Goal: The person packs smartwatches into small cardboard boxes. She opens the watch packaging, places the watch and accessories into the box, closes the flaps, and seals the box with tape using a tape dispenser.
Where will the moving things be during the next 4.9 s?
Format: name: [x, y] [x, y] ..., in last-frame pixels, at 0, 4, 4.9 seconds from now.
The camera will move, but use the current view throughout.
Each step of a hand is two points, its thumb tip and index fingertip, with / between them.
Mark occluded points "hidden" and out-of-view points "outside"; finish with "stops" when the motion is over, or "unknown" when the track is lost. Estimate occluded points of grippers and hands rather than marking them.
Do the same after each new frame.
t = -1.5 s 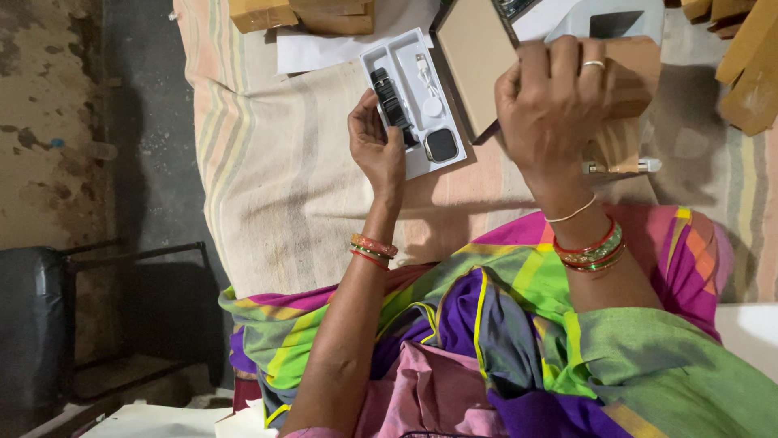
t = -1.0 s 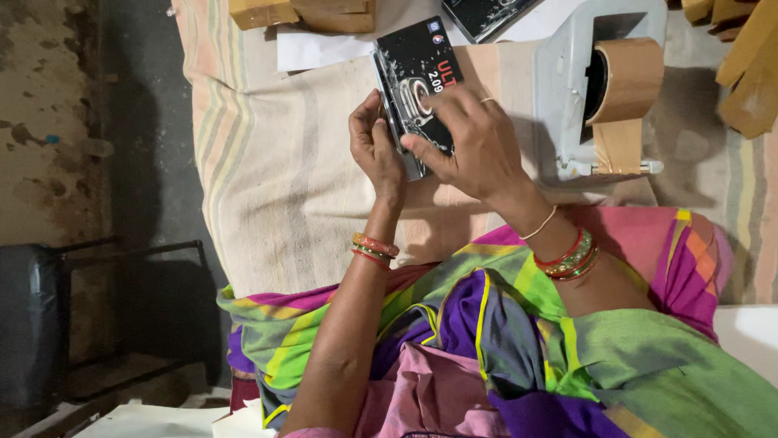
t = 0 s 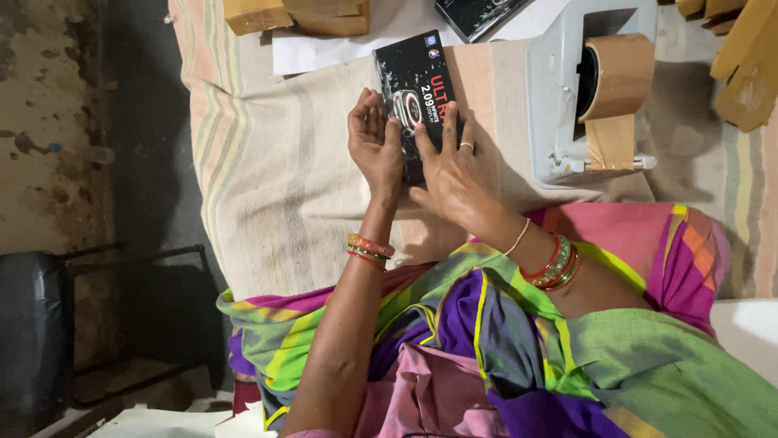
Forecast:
black smartwatch box (ULTRA printed lid): [422, 107] [442, 114] [442, 114]
left hand: [393, 120]/[376, 97] [426, 139]/[413, 113] [425, 138]/[411, 114]
right hand: [418, 194]/[422, 120] outside outside

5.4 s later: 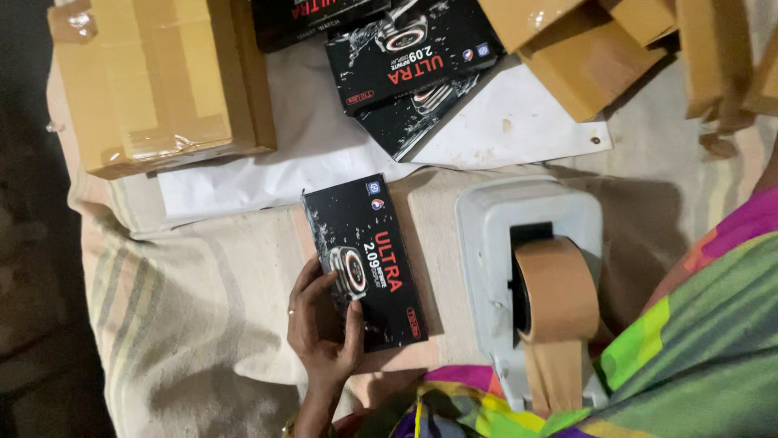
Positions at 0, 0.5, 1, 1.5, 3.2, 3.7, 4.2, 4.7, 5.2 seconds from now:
small cardboard box with top flaps: hidden hidden hidden hidden hidden hidden hidden [463, 216] [358, 222]
long cardboard box with taped ends: hidden hidden outside [677, 101] [640, 45] [624, 49] [724, 131] stops
left hand: [352, 298]/[331, 274] [354, 291]/[331, 266] [365, 284]/[346, 261] [375, 273]/[349, 254] unknown

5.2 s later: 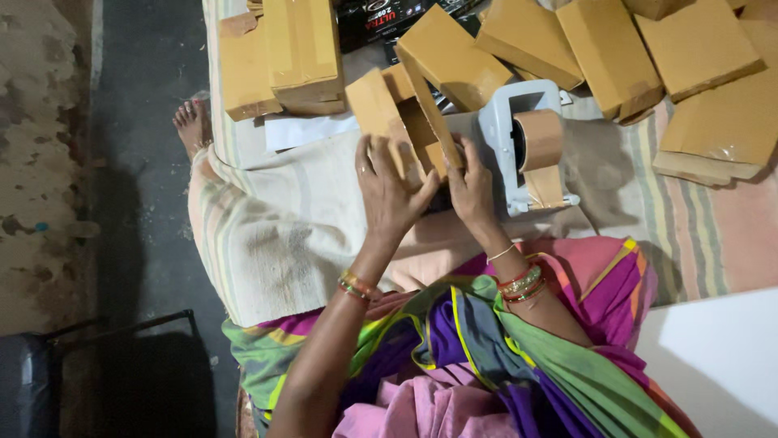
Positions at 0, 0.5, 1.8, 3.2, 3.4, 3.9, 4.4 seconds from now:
black smartwatch box (ULTRA printed lid): [425, 156] [425, 156] [414, 159] [489, 87] [469, 92] [448, 109] [446, 152]
small cardboard box with top flaps: [408, 128] [400, 135] [339, 149] [444, 173] [443, 168] [449, 167] [453, 167]
left hand: [433, 175]/[384, 140] [377, 172]/[358, 137] [338, 181]/[296, 163] [416, 194]/[422, 173] [432, 209]/[429, 193] [456, 224]/[437, 201] [416, 183]/[418, 166]
right hand: [449, 155]/[457, 136] [434, 166]/[449, 130] [413, 192]/[439, 138] [480, 117]/[493, 90] [467, 123]/[485, 91] [465, 139]/[503, 83] [464, 167]/[476, 99]

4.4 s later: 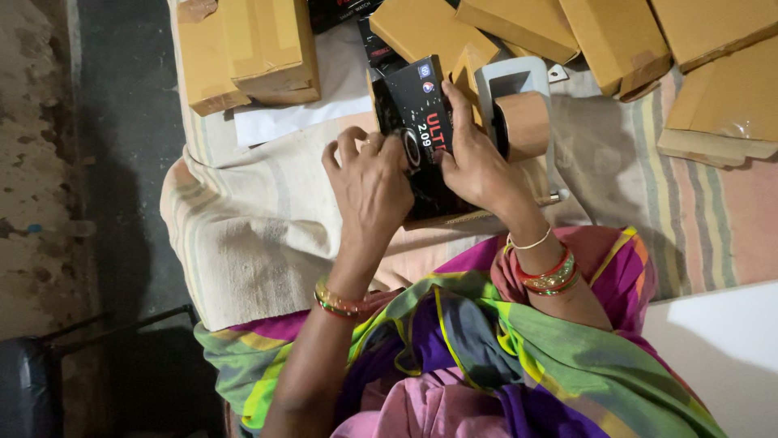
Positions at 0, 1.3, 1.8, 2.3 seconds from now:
black smartwatch box (ULTRA printed lid): [423, 136] [428, 133] [412, 155] [412, 157]
left hand: [393, 170]/[394, 152] [366, 80]/[373, 48] [371, 70]/[367, 63] [373, 76]/[367, 69]
right hand: [445, 152]/[455, 76] [446, 147]/[467, 84] [423, 167]/[422, 131] [420, 225]/[408, 171]

